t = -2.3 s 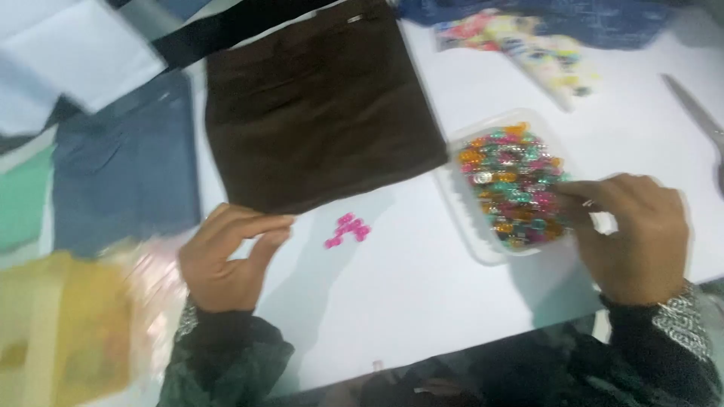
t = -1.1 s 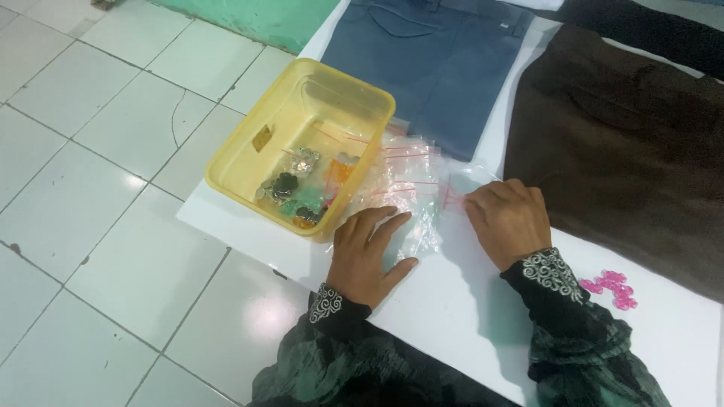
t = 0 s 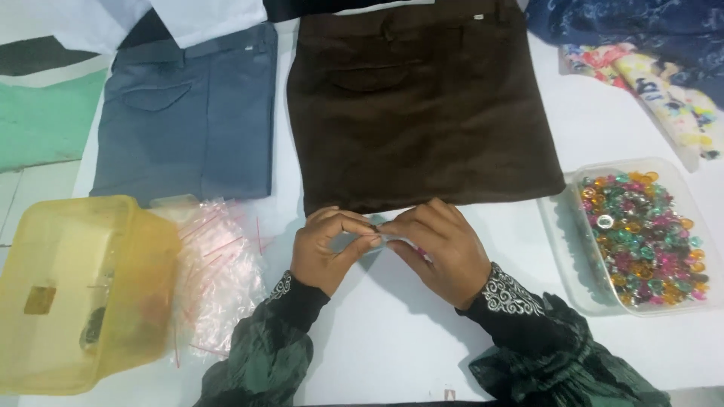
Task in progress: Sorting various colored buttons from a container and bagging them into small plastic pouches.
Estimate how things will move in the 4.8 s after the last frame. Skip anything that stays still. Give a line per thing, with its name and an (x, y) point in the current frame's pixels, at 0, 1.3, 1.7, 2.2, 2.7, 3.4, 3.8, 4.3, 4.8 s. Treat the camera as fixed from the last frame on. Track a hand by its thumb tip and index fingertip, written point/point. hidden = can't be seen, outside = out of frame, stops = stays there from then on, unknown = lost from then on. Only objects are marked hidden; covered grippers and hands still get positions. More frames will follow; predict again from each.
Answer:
small clear zip pouch: (379, 240) (367, 242) (362, 237) (369, 239) (354, 242) (358, 251) (363, 249) (370, 246) (355, 249)
bunch of pink buttons: (436, 246) (436, 246) (436, 246) (436, 246) (436, 246) (422, 248) (409, 268) (362, 260) hidden
left hand: (377, 237)/(372, 235) (387, 250)/(374, 221) (373, 236)/(366, 206) (381, 247)/(369, 232) (387, 252)/(376, 243) (390, 263)/(380, 259) (396, 264)/(380, 264) (400, 261)/(395, 249) (388, 257)/(378, 252)
right hand: (389, 239)/(381, 229) (366, 260)/(368, 251) (374, 251)/(372, 249) (389, 248)/(383, 244) (433, 253)/(419, 242) (430, 239)/(423, 237) (374, 250)/(362, 243) (340, 264)/(328, 254) (421, 268)/(398, 251)

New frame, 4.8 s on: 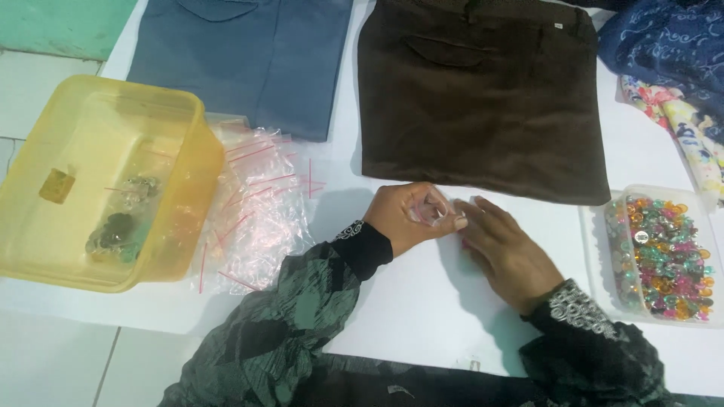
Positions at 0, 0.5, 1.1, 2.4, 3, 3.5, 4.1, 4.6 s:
small clear zip pouch: (427, 209) (426, 209) (428, 208) (429, 210) (431, 212) (425, 204) (436, 220) (482, 206)
bunch of pink buttons: hidden hidden (490, 239) (473, 232) (430, 215) (425, 208) (433, 224) (476, 231)
left hand: (463, 223)/(448, 218) (463, 226)/(449, 222) (465, 231)/(443, 225) (466, 227)/(450, 224) (460, 229)/(447, 228) (464, 220)/(443, 222) (459, 249)/(459, 232) (469, 230)/(468, 216)
right hand: (469, 246)/(450, 225) (473, 237)/(464, 234) (467, 199)/(459, 192) (498, 238)/(485, 231) (455, 205)/(445, 199) (474, 245)/(463, 238) (445, 237)/(448, 224) (486, 185)/(482, 181)

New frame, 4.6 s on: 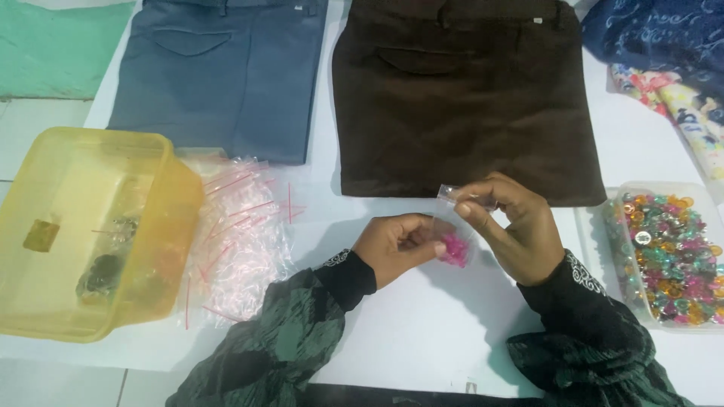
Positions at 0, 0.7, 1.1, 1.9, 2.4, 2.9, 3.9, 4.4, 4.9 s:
small clear zip pouch: (457, 224) (450, 231) (450, 231) (451, 198) (438, 188) (431, 203) (431, 211) (427, 220) (375, 267)
bunch of pink buttons: (454, 249) (445, 249) (448, 249) (448, 226) (439, 217) (434, 215) (426, 223) (419, 230) (268, 258)
left hand: (446, 248)/(447, 233) (453, 250)/(441, 243) (458, 255)/(450, 243) (443, 225)/(435, 208) (436, 210)/(428, 204) (432, 203)/(422, 203) (420, 203)/(419, 203) (421, 206)/(418, 205) (346, 278)/(352, 271)
right hand: (456, 204)/(452, 198) (452, 212)/(453, 206) (456, 207)/(462, 211) (459, 198)/(457, 198) (437, 223)/(444, 211) (436, 223)/(443, 205) (452, 208)/(457, 207) (449, 212)/(453, 209) (396, 256)/(397, 245)

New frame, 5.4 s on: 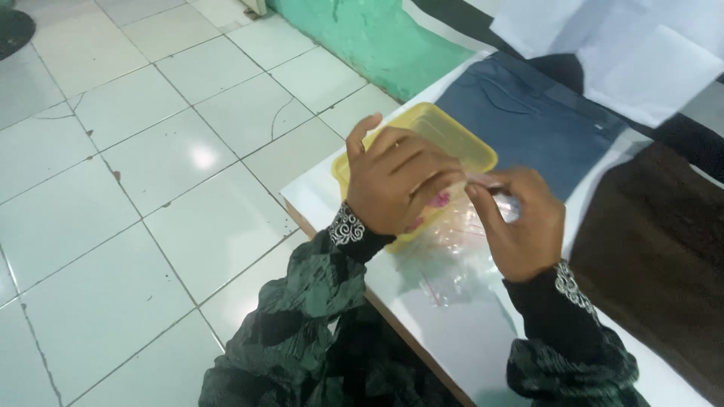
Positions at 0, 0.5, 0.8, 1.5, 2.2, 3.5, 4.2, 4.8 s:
small clear zip pouch: (455, 189) (422, 189) (426, 194) hidden hidden hidden hidden hidden
bunch of pink buttons: (439, 199) (417, 215) (418, 218) hidden hidden hidden hidden hidden
left hand: (461, 177)/(459, 166) (411, 176)/(409, 160) (409, 179)/(412, 162) (493, 184)/(499, 160) (671, 381)/outside outside outside outside
right hand: (470, 185)/(476, 182) (433, 175)/(439, 164) (432, 177)/(435, 168) (459, 234)/(471, 241) outside outside outside outside

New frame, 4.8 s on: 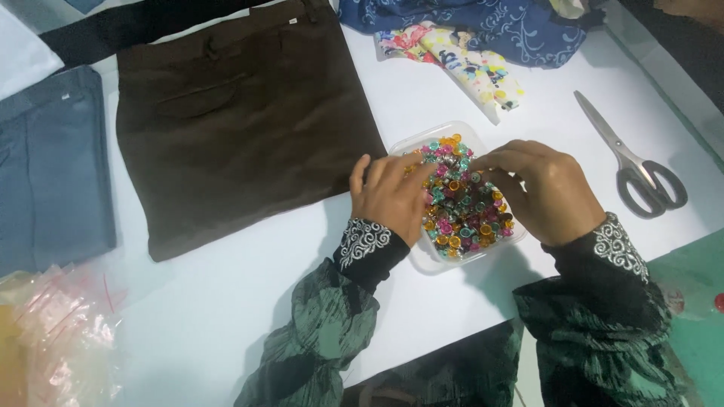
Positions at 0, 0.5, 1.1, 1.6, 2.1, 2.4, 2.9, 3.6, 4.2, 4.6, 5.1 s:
bunch of silver buttons: hidden hidden (453, 164) (444, 181) (415, 203) (431, 175) hidden hidden hidden (254, 235) (253, 252)
left hand: (419, 191)/(432, 169) (413, 184)/(419, 158) (436, 193)/(440, 161) (439, 192)/(440, 176) (437, 190)/(437, 179) (431, 183)/(431, 167) (398, 156)/(413, 144) (418, 206)/(412, 203) (347, 197)/(362, 190) (245, 236)/(267, 223) (213, 235)/(240, 220)
right hand: (484, 172)/(473, 169) (450, 178)/(434, 166) (450, 163)/(436, 155) (442, 184)/(428, 164) (439, 194)/(422, 163) (453, 178)/(431, 151) (462, 201)/(455, 192) (458, 198)/(450, 185) (414, 198)/(400, 194) (288, 250)/(278, 246) (280, 252)/(259, 234)

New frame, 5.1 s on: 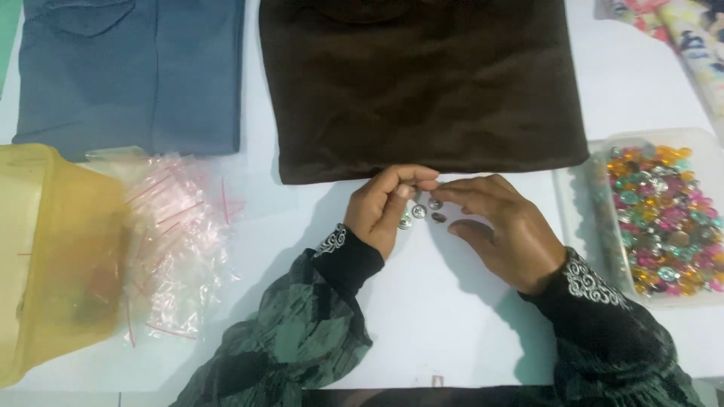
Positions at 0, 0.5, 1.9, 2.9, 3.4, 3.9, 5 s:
bunch of silver buttons: (420, 213) (411, 211) (494, 228) stops
left hand: (403, 182)/(433, 174) (403, 172)/(431, 166) (631, 219)/(647, 212) (713, 188)/outside (723, 182)/outside (657, 225)/(664, 224) (638, 207)/(643, 185)
right hand: (453, 223)/(436, 194) (434, 219)/(424, 209) (707, 213)/(692, 193) outside (692, 205)/(689, 191) outside (709, 190)/(706, 180)

